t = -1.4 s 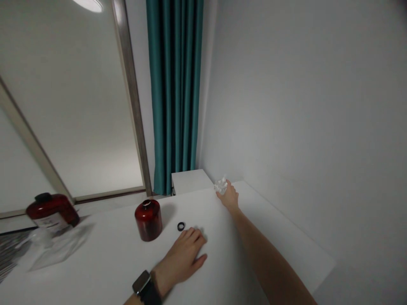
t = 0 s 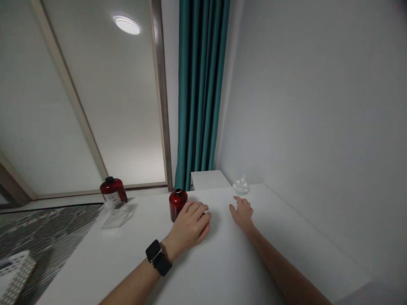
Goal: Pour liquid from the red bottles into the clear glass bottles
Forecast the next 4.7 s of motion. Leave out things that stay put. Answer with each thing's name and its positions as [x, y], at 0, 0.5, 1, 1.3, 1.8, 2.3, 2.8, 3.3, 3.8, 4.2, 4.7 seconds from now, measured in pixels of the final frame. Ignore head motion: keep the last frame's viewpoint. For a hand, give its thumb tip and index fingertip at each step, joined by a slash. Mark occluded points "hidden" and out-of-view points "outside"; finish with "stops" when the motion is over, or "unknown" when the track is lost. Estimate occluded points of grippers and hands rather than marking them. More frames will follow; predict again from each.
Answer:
red bottle with white label: [178, 204] [179, 207] [177, 209] [170, 223] [171, 228] [175, 231] [179, 231] [172, 235] [178, 233] stops
black bottle cap: [203, 215] [203, 216] [202, 217] [202, 217] [203, 219] [199, 214] [194, 217] [192, 219] [189, 219] stops
left hand: [206, 221]/[212, 219] [179, 209]/[170, 191] [180, 212]/[171, 193] [170, 228]/[163, 205] [167, 237]/[162, 212] [160, 234]/[163, 226] [168, 235]/[162, 212] [172, 245]/[166, 214] [176, 244]/[172, 218] [175, 246]/[173, 218] [173, 248]/[173, 219]
right hand: [232, 205]/[234, 197] [202, 211]/[201, 209] [202, 222]/[200, 211] [203, 222]/[200, 213] [204, 220]/[200, 217] [200, 216]/[196, 212] [197, 218]/[192, 213] [193, 220]/[191, 216] [193, 222]/[194, 222] [189, 225]/[190, 225] [191, 222]/[191, 221]

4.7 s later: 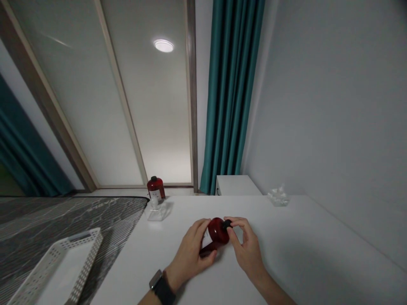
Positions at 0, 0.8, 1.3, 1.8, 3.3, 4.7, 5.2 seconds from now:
black bottle cap: [227, 225] [228, 226] [226, 226] [228, 229] [231, 233] stops
left hand: [211, 250]/[212, 221] [213, 250]/[212, 221] [212, 252]/[212, 222] [212, 252]/[212, 224] [213, 256]/[215, 226] stops
right hand: [230, 227]/[229, 227] [233, 230]/[232, 229] [232, 230]/[229, 224] [230, 232]/[224, 221] [231, 235]/[232, 234] [230, 236]/[228, 236] [230, 236]/[227, 235]

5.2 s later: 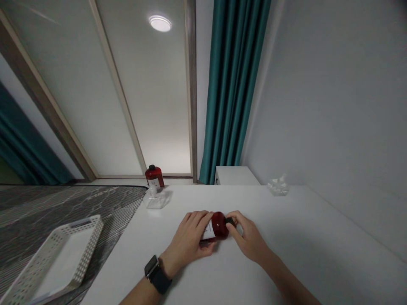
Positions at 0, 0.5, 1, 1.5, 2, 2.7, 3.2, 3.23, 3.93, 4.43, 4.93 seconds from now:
red bottle with white label: [214, 227] [217, 224] [211, 221] [220, 221] [220, 222] [188, 184] [187, 179] stops
black bottle cap: [230, 223] [229, 218] [215, 204] [224, 203] [222, 205] [189, 172] [187, 168] stops
left hand: [210, 241]/[216, 215] [212, 236]/[216, 215] [214, 233]/[204, 204] [216, 239]/[213, 207] [194, 226]/[202, 216] [185, 227]/[191, 228] [187, 230]/[191, 232] [187, 230]/[191, 232] [187, 232]/[191, 234] [188, 232]/[190, 235] [146, 202]/[143, 199]
right hand: [229, 223]/[226, 222] [228, 220]/[226, 220] [222, 227]/[222, 207] [218, 230]/[227, 202] [216, 226]/[226, 201] [186, 188]/[195, 171] [185, 190]/[194, 171] [185, 190]/[194, 171] [185, 193]/[193, 173] [188, 192]/[200, 174] [195, 201]/[193, 190]

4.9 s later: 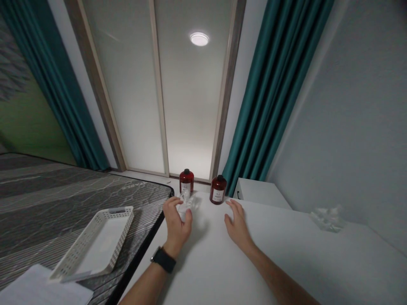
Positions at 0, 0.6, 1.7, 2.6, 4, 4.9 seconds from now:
red bottle with white label: [186, 182] [186, 182] [186, 185] [203, 207] [258, 252] [253, 263]
black bottle cap: [186, 171] [186, 171] [188, 175] [206, 194] [261, 238] [255, 244]
clear square glass bottle: [188, 203] [189, 204] [188, 205] [182, 205] [226, 231] [232, 233]
left hand: [187, 208]/[184, 204] [191, 207]/[181, 194] [187, 212]/[182, 198] [182, 209]/[179, 195] [223, 239]/[216, 211] [260, 246]/[267, 238]
right hand: [227, 215]/[225, 203] [214, 213]/[207, 205] [182, 180]/[184, 174] [199, 200]/[202, 191] [259, 252]/[263, 223] [256, 265]/[260, 228]

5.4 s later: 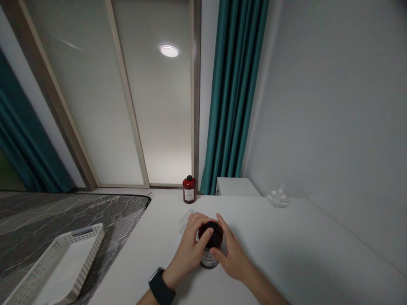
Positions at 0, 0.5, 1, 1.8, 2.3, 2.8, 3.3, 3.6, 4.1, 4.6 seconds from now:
black bottle cap: [212, 229] [211, 228] [212, 228] [213, 227] [212, 228] [213, 228] [213, 227] [213, 227] [213, 227] [224, 217]
right hand: [210, 249]/[216, 215] [208, 250]/[212, 218] [206, 250]/[218, 213] [225, 236]/[221, 222] [223, 233]/[215, 226] [221, 232]/[217, 224] [220, 233]/[221, 217] [219, 233]/[218, 222] [218, 232]/[220, 218] [228, 222]/[233, 211]

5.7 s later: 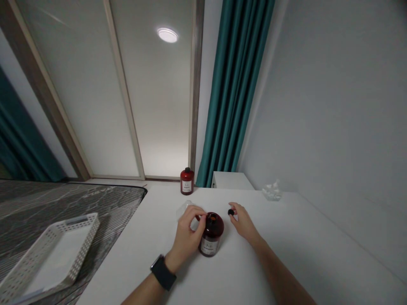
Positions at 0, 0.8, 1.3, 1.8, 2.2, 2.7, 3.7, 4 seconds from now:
red bottle with white label: [211, 235] [211, 235] [210, 235] [210, 233] [210, 231] [213, 219] [215, 207] [215, 206]
clear square glass bottle: [184, 209] [184, 209] [184, 209] [184, 209] [184, 209] [187, 214] [194, 219] [196, 222]
left hand: [203, 215]/[207, 219] [203, 215]/[206, 220] [188, 205]/[191, 209] [176, 195]/[178, 199] [185, 210]/[181, 200] [190, 215]/[186, 204] [193, 225]/[192, 212] [195, 229]/[195, 215]
right hand: [232, 215]/[228, 205] [232, 208]/[229, 201] [207, 236]/[211, 209] [208, 234]/[211, 207] [208, 231]/[212, 207] [211, 216]/[215, 200] [214, 202]/[218, 190] [224, 204]/[228, 190]

